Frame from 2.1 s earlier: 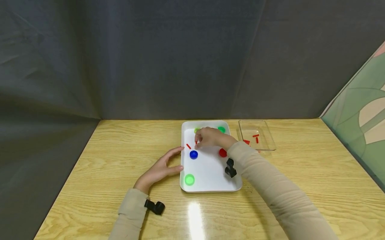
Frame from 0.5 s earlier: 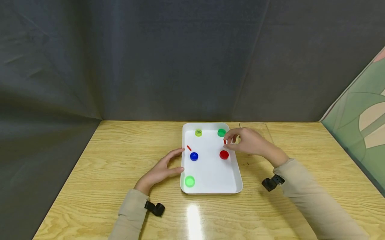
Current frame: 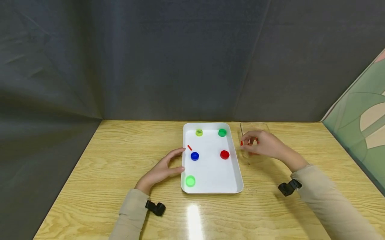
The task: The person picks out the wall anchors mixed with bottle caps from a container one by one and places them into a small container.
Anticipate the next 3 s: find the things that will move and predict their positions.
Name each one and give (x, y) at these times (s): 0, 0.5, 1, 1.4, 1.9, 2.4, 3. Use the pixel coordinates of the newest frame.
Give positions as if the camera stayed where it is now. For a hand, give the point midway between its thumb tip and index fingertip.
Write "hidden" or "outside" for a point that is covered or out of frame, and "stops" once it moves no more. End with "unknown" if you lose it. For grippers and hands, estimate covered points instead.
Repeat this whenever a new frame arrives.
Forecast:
red wall anchor: (242, 143) (250, 143) (250, 145) hidden hidden hidden hidden
right hand: (246, 145) (255, 144) (256, 144) (254, 142) (243, 138) (223, 138) unknown

